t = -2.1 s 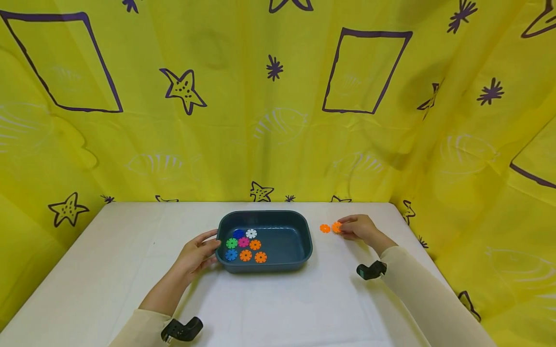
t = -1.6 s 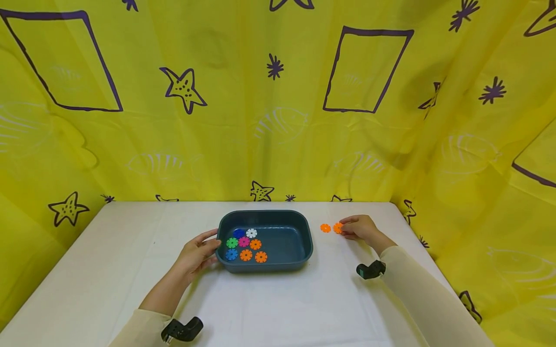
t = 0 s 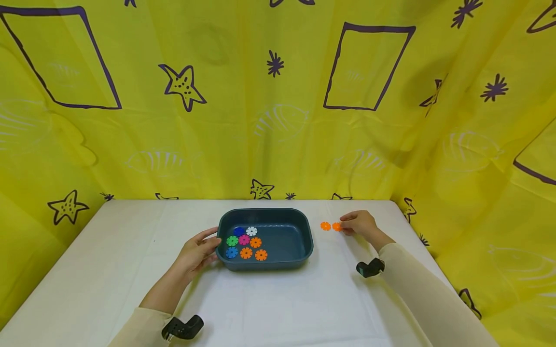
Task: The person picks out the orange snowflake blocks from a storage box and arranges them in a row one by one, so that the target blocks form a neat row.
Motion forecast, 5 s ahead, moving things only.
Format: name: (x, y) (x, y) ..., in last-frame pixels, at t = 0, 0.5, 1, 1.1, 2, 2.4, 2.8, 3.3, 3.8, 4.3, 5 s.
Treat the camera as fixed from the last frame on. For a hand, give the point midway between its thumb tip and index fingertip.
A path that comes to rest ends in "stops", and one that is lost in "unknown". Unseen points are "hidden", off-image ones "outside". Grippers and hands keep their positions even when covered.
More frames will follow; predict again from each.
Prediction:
right hand: (344, 224) (332, 220) (314, 218) (310, 218) (283, 235) (274, 240) (268, 246) (266, 249) stops

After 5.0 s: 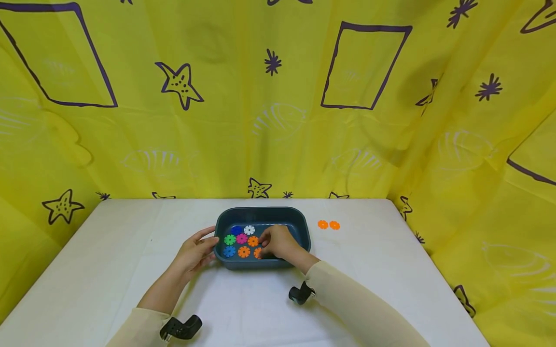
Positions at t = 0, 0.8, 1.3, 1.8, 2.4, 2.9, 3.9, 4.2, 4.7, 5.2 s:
orange snowflake block: (259, 254) (260, 252) (260, 252) (261, 252) (261, 250) (261, 250) (263, 249) (264, 248) (267, 247) (271, 244)
right hand: (262, 250) (264, 251) (264, 251) (264, 251) (265, 250) (266, 248) (268, 247) (269, 246) (272, 244) (276, 241)

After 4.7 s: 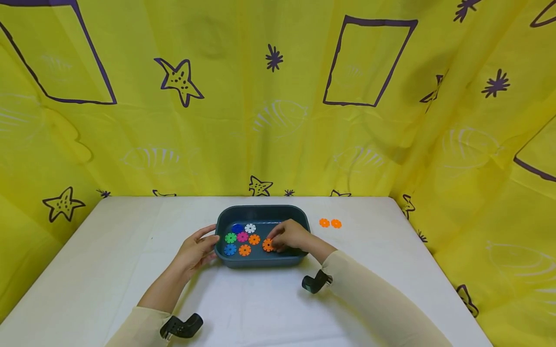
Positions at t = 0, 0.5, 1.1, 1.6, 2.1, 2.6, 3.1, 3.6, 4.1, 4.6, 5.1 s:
orange snowflake block: (268, 246) (272, 242) (275, 239) (280, 236) (284, 232) (291, 228) (297, 225) (307, 224) (315, 223) (324, 222) (329, 220)
right hand: (273, 243) (277, 240) (280, 237) (286, 234) (290, 230) (296, 226) (303, 224) (312, 223) (321, 222) (329, 222) (335, 219)

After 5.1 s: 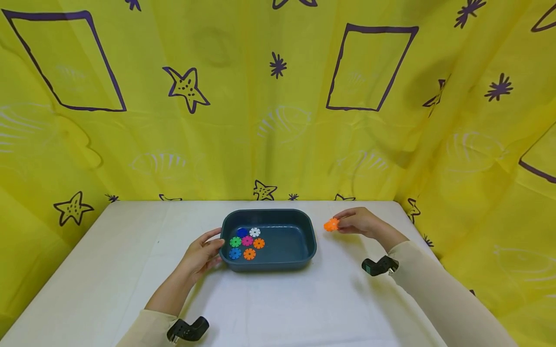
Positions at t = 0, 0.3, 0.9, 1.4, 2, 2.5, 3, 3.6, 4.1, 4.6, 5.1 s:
orange snowflake block: (334, 224) (336, 224) (346, 224) (353, 226) (354, 227) (353, 227) (352, 227) hidden hidden hidden (351, 228)
right hand: (339, 223) (342, 223) (353, 223) (359, 225) (361, 226) (360, 227) (361, 228) (352, 223) (331, 221) (312, 224) (291, 229)

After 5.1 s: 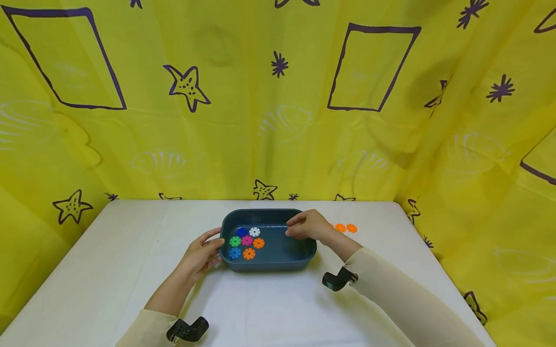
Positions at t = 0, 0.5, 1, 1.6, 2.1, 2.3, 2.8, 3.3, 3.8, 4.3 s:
right hand: (291, 229) (279, 234) (273, 236) (267, 237) (265, 239) (263, 240) stops

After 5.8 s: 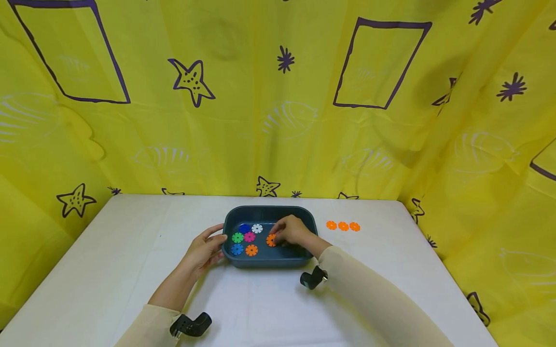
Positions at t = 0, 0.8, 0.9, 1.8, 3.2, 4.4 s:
orange snowflake block: (271, 240) (279, 239) (280, 239) (289, 235) (307, 229) (324, 230)
right hand: (276, 240) (284, 238) (285, 238) (295, 233) (314, 228) (330, 229)

